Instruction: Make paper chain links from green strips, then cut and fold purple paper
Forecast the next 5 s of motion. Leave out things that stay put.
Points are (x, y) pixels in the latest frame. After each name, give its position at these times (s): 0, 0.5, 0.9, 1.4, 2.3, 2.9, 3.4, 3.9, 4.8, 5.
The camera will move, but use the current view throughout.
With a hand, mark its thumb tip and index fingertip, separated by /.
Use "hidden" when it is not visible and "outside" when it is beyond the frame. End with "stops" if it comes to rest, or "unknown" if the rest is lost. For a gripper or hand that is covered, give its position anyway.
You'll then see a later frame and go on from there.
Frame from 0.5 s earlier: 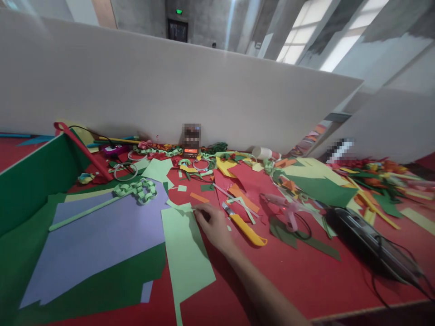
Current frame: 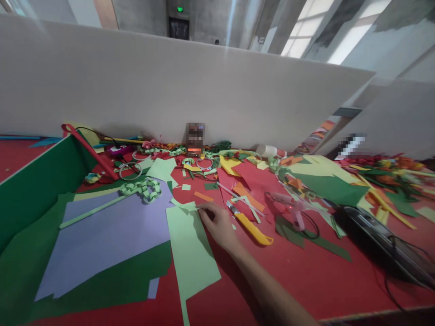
light green paper strip: (185, 206) (188, 209) (196, 206) (195, 207) (194, 214) (193, 215) (194, 213) (194, 212) (210, 198) (221, 202)
green paper chain with stick: (136, 190) (136, 190) (136, 190) (136, 190) (129, 188) (161, 196) (126, 186) (139, 188) (174, 196) (172, 195)
right hand: (203, 211)/(197, 211) (205, 207)/(199, 205) (209, 204)/(202, 196) (202, 210)/(199, 211) (200, 207)/(199, 213) (201, 209)/(200, 214) (201, 208)/(200, 215) (201, 207)/(201, 213) (204, 210)/(207, 191) (214, 206)/(208, 208)

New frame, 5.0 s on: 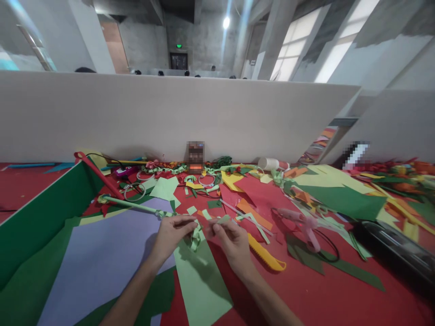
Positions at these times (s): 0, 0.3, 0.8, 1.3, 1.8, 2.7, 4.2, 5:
light green paper strip: (220, 221) (215, 222) (213, 222) (213, 220) (203, 224) (208, 233) (205, 230) (203, 228)
left hand: (198, 222)/(197, 219) (196, 219)/(194, 218) (197, 220)/(199, 214) (202, 226)/(200, 221) (201, 223)/(198, 217) (211, 234)/(205, 243) (207, 230)/(209, 235) (205, 227)/(203, 233)
right hand: (213, 225)/(208, 227) (210, 226)/(204, 231) (215, 224)/(206, 227) (217, 220)/(218, 211) (208, 228)/(204, 225) (211, 229)/(206, 226) (207, 227)/(202, 226) (207, 228)/(203, 223)

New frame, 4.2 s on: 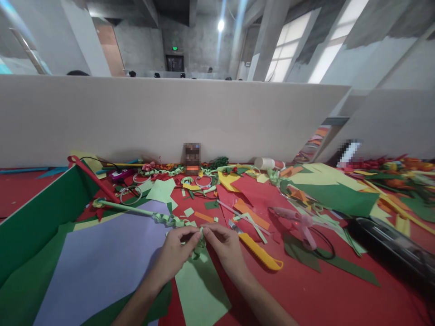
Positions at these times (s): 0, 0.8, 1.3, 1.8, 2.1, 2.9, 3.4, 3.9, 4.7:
light green paper strip: (202, 231) (200, 230) (198, 228) (197, 227) (197, 227) (189, 218) stops
green paper chain with stick: (170, 221) (169, 221) (166, 220) (166, 220) (166, 220) (163, 217) stops
pink hot glue gun: (302, 221) (302, 221) (302, 221) (302, 221) (284, 222) (224, 226) stops
left hand: (203, 231)/(206, 237) (201, 228)/(200, 235) (200, 226)/(196, 236) (199, 226)/(195, 236) (200, 226)/(197, 235) (191, 217)/(190, 222) stops
right hand: (204, 229)/(199, 228) (204, 230)/(200, 225) (240, 238)/(234, 233) (289, 225)/(307, 237) unknown

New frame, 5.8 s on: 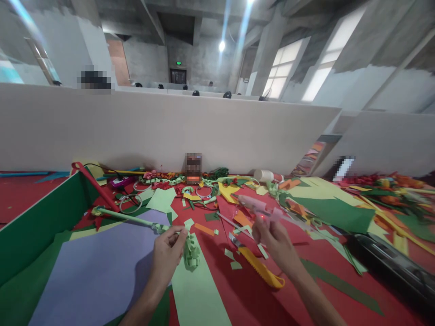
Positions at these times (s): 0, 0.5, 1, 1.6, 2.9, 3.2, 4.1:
pink hot glue gun: (265, 211) (242, 209) (250, 216) (254, 219) stops
long translucent glue stick: (237, 227) (237, 227) (237, 227) (237, 227) (237, 227) (239, 235) (232, 265)
right hand: (256, 217)/(259, 237) (241, 213)/(243, 214) (250, 222)/(252, 226) (252, 226)/(257, 231) (264, 243)/(260, 243) (266, 248)/(261, 248) (237, 277)/(234, 272)

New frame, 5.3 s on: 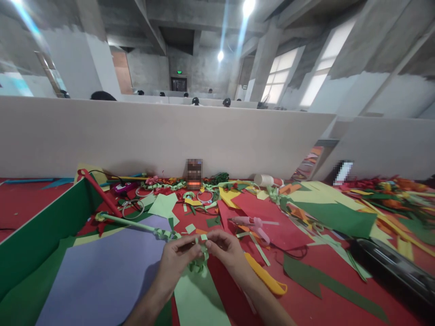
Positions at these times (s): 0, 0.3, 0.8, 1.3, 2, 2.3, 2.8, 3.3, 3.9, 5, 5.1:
light green paper strip: (202, 238) (200, 242) (201, 243) (202, 244) (201, 242) (198, 242) (190, 236) (193, 236) (193, 237) (195, 240) (196, 241)
long translucent glue stick: (247, 298) (247, 298) (247, 298) (247, 298) (247, 298) (247, 298) (220, 250) (209, 246) (208, 246) (214, 247) (215, 248)
left hand: (200, 244)/(200, 237) (198, 240)/(195, 234) (200, 246)/(199, 239) (200, 250)/(203, 242) (199, 238)/(199, 249) (202, 243)/(195, 256) (192, 234)/(190, 242) (196, 237)/(194, 241) (195, 237)/(194, 242) (194, 239)/(194, 243) (195, 241)/(195, 244)
right hand: (206, 242)/(204, 240) (202, 245)/(204, 245) (202, 246)/(203, 246) (202, 247)/(203, 247) (204, 244)/(202, 244) (207, 242)/(205, 238) (228, 252)/(224, 257) (213, 250)/(200, 240) (210, 248)/(204, 248) (213, 247)/(201, 239) (215, 245)/(202, 238)

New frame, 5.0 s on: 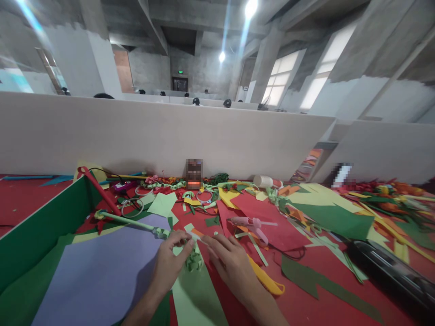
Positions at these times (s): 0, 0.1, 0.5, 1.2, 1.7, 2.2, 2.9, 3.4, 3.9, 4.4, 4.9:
light green paper strip: (194, 239) (195, 240) (197, 240) (201, 247) (200, 249) (199, 251) (198, 242) (195, 239) (196, 239) (189, 232) (193, 239)
long translucent glue stick: (213, 246) (214, 247) (214, 239) (218, 247) (221, 255) (220, 256) (220, 240) (215, 245) (218, 247) (214, 244) (216, 242)
left hand: (193, 238)/(193, 242) (194, 240)/(194, 243) (195, 241)/(195, 244) (200, 247)/(202, 248) (201, 246)/(198, 259) (202, 247)/(197, 257) (198, 243)/(197, 245) (197, 241)/(195, 243) (198, 243)/(196, 241) (190, 233)/(187, 224) (194, 238)/(195, 235)
right hand: (212, 246)/(199, 238) (214, 245)/(201, 238) (216, 242)/(205, 231) (205, 245)/(200, 243) (206, 248)/(202, 254) (204, 249)/(201, 255) (214, 238)/(208, 236) (212, 243)/(208, 247) (214, 239)/(209, 242) (214, 242)/(211, 245) (216, 242)/(211, 245)

